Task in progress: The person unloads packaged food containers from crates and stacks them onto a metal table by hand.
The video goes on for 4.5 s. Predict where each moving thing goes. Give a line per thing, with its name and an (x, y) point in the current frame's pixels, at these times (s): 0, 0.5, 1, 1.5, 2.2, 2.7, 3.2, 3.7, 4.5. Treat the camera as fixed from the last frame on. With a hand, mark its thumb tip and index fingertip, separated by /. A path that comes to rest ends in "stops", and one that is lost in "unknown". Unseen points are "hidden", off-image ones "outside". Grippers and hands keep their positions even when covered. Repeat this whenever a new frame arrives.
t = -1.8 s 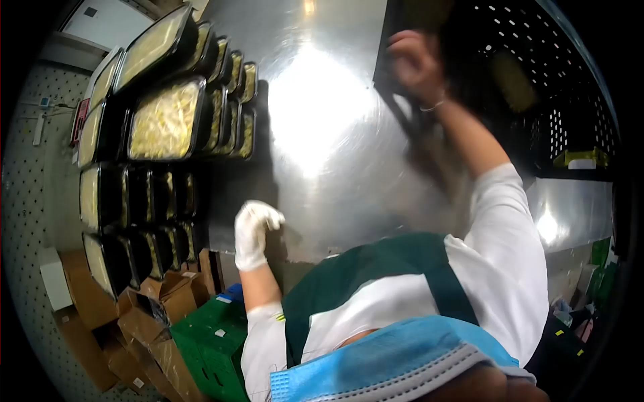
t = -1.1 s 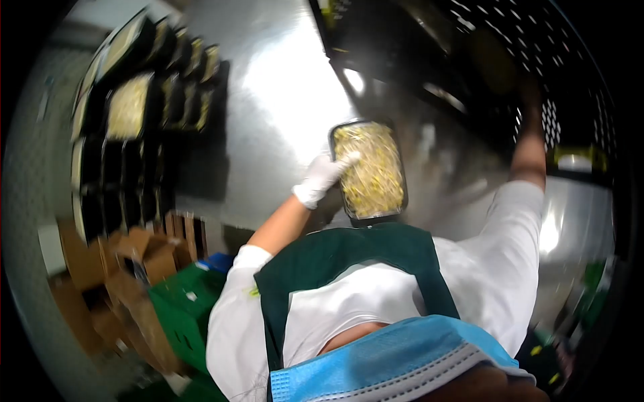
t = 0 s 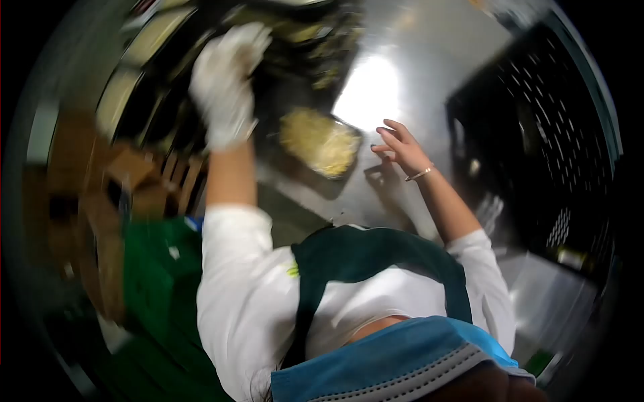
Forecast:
black perforated crate with yellow latches: (533, 151) (533, 151) (533, 151) (533, 151) (536, 114) (545, 259) (490, 335) (479, 326) (428, 391)
black tray of bean sprouts: (318, 143) (287, 133) (277, 112) (277, 112) hidden hidden hidden hidden hidden
black tray of bean sprouts: hidden (505, 127) (320, 121) (261, 97) hidden hidden hidden hidden hidden
left hand: (224, 40)/(251, 33) (301, 160)/(311, 174) (310, 155)/(313, 152) (254, 132)/(260, 126) (412, 22)/(407, 22) (504, 50)/(499, 51) (471, 181)/(466, 186) (467, 227)/(461, 232) (458, 321)/(457, 318)
right hand: (383, 132)/(383, 124) (519, 146)/(516, 142) (370, 131)/(371, 135) (382, 147)/(385, 141) (526, 168)/(527, 173) (523, 331)/(514, 333) (475, 392)/(470, 398) outside outside

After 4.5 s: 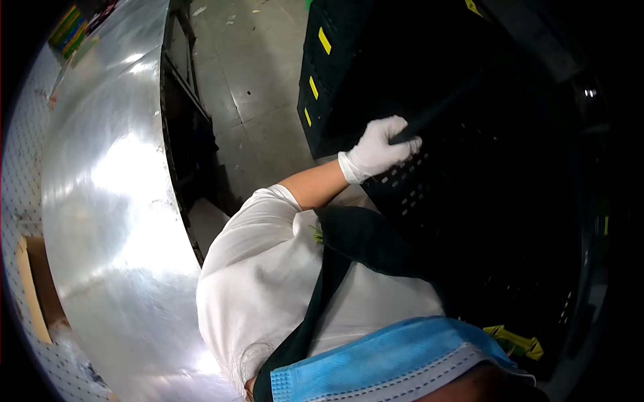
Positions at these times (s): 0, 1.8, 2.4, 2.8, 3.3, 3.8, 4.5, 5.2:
black perforated crate with yellow latches: (483, 201) (486, 173) (508, 193) (502, 216) (271, 359) stops
left hand: (414, 144)/(409, 143) (386, 166)/(386, 172) (450, 201)/(447, 209) (396, 145)/(392, 149) (361, 156)/(361, 154) unknown
right hand: (514, 346)/(519, 341) (569, 174)/(572, 182) (550, 183)/(555, 187) (450, 211)/(454, 217) (428, 204)/(431, 209) unknown

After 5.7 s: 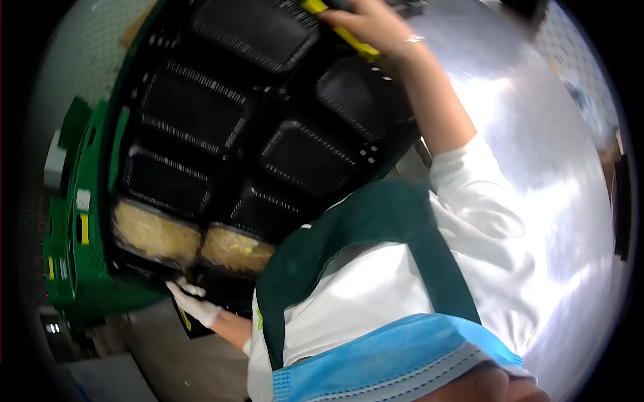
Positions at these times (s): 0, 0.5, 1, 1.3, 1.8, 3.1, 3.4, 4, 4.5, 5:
black perforated crate with yellow latches: (257, 151) (296, 163) (191, 196) (214, 159) (216, 181) (189, 159) stops
black tray of bean sprouts: hidden hidden hidden hidden hidden (181, 197) (177, 194) (165, 176) (168, 169) (171, 176)
black tray of bean sprouts: hidden hidden hidden hidden (279, 264) (260, 262) (254, 252) (172, 159) (166, 141) (166, 141)
black tray of bean sprouts: hidden hidden hidden hidden (234, 239) (234, 239) (234, 239) hidden hidden (204, 226)
left hand: (175, 295)/(188, 290) (185, 279)/(204, 277) (208, 126)/(213, 130) (234, 106)/(241, 105) (221, 114)/(238, 113) (177, 185)/(181, 178) (177, 175)/(177, 177) (154, 173)/(158, 178) (159, 172)/(161, 177) (172, 211)/(179, 213)
right hand: (299, 23)/(309, 19) (445, 17)/(452, 28) (288, 321)/(307, 311) (321, 276)/(328, 272) (318, 272)/(335, 270) (238, 285)/(252, 284) (239, 282)/(250, 284) (158, 163)/(163, 159) (157, 165)/(163, 159) (180, 219)/(184, 218)

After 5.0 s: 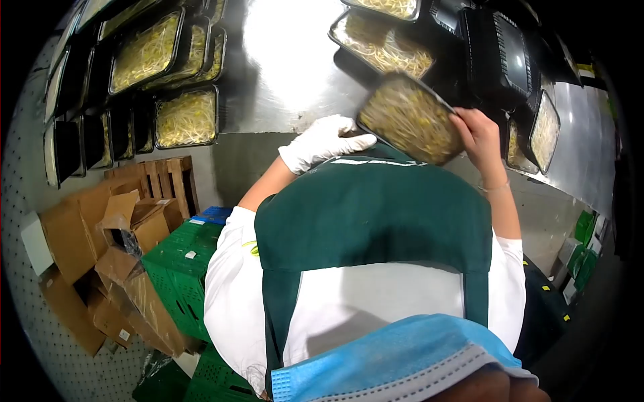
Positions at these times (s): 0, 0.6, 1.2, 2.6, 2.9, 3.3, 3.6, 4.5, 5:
black tray of bean sprouts: (411, 119) (235, 126) (188, 117) stops
black tray of bean sprouts: (380, 45) (384, 50) (168, 124) (113, 87) hidden hidden hidden hidden hidden
black tray of bean sprouts: (384, 6) (384, 6) (384, 6) (105, 165) (102, 159) (94, 151) (93, 140) (106, 116) (106, 116)
black tray of bean sprouts: (498, 55) (498, 55) (498, 55) (515, 36) (135, 32) (123, 37) stops
black tray of bean sprouts: hidden hidden hidden hidden (454, 29) hidden hidden (463, 16) (423, 67)
left hand: (366, 137)/(358, 137) (246, 178)/(255, 192) (152, 204)/(185, 197) (101, 193)/(104, 185) (96, 190)/(99, 178) (93, 182)/(102, 171) (86, 183)/(95, 161) (384, 57)/(373, 48) (423, 109)/(415, 93)
right hand: (453, 115)/(454, 108) (420, 80)/(416, 91) (227, 132)/(228, 131) (549, 81)/(562, 59) outside/(155, 9) unknown

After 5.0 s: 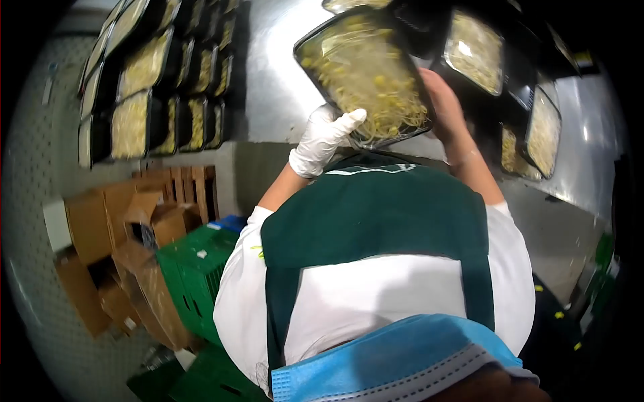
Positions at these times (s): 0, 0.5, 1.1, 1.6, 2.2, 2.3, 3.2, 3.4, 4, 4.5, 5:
black tray of bean sprouts: (364, 75) (158, 165) (97, 144) (107, 133) stops
black tray of bean sprouts: (473, 52) (402, 32) (119, 69) stops
black tray of bean sprouts: (543, 131) (543, 131) (543, 131) (542, 113) (537, 128) (549, 133) (373, 105) (370, 106) hidden hidden hidden
black tray of bean sprouts: hidden hidden hidden (450, 81) (411, 83) (382, 97) hidden hidden hidden hidden hidden
black tray of bean sprouts: (519, 80) (519, 80) (519, 80) (519, 80) (519, 80) (519, 80) (512, 86) (492, 81) (375, 103) (366, 106) (331, 79)
black tray of bean sprouts: hidden hidden hidden (416, 26) (416, 26) hidden hidden hidden (409, 27) (455, 70) (389, 108)
left hand: (361, 112)/(362, 100) (174, 191)/(174, 189) (93, 180)/(109, 185) (390, 72)/(383, 72) (395, 84)/(398, 80) (354, 110)/(359, 109) (356, 127)/(360, 135) (352, 127)/(366, 150) (359, 123)/(367, 138) (353, 123)/(362, 143) (335, 114)/(359, 129)
right hand: (428, 75)/(411, 72) (449, 80)/(436, 75) (144, 64)/(158, 63) (514, 109)/(538, 112) (555, 156)/(550, 151) (561, 164)/(558, 159) (515, 85)/(533, 84) (538, 110)/(514, 89) (397, 48)/(392, 25) (470, 68)/(472, 55) (481, 99)/(468, 64)

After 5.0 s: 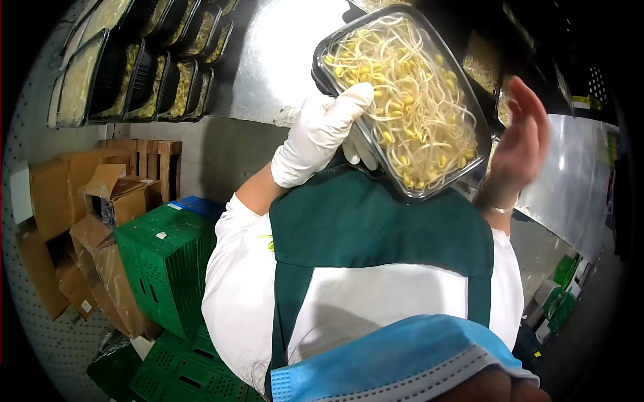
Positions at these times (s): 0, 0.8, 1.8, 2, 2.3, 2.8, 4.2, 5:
black tray of bean sprouts: hidden (287, 39) outside outside outside hidden hidden hidden
black tray of bean sprouts: (353, 60) (311, 22) hidden hidden hidden hidden hidden hidden
black tray of bean sprouts: (402, 100) outside hidden hidden hidden hidden hidden hidden
black tray of bean sprouts: hidden hidden outside (382, 13) (381, 13) hidden hidden hidden
black tray of bean sprouts: (505, 164) (505, 164) (505, 164) (505, 164) (505, 164) (514, 160) (301, 44) outside
black tray of bean sprouts: hidden hidden hidden hidden hidden hidden (344, 28) outside
black tray of bean sprouts: hidden hidden hidden hidden (454, 12) (454, 12) (454, 12) (423, 46)
left hand: (362, 91)/(376, 113) (300, 46)/(304, 40) outside (365, 17)/(362, 29) (363, 4)/(365, 17) unknown
right hand: (507, 115)/(499, 80) (362, 10)/outside outside (399, 28)/(411, 26) (420, 46)/(424, 32) (511, 160)/(527, 163) (398, 43)/(395, 48) (436, 79)/(433, 81)

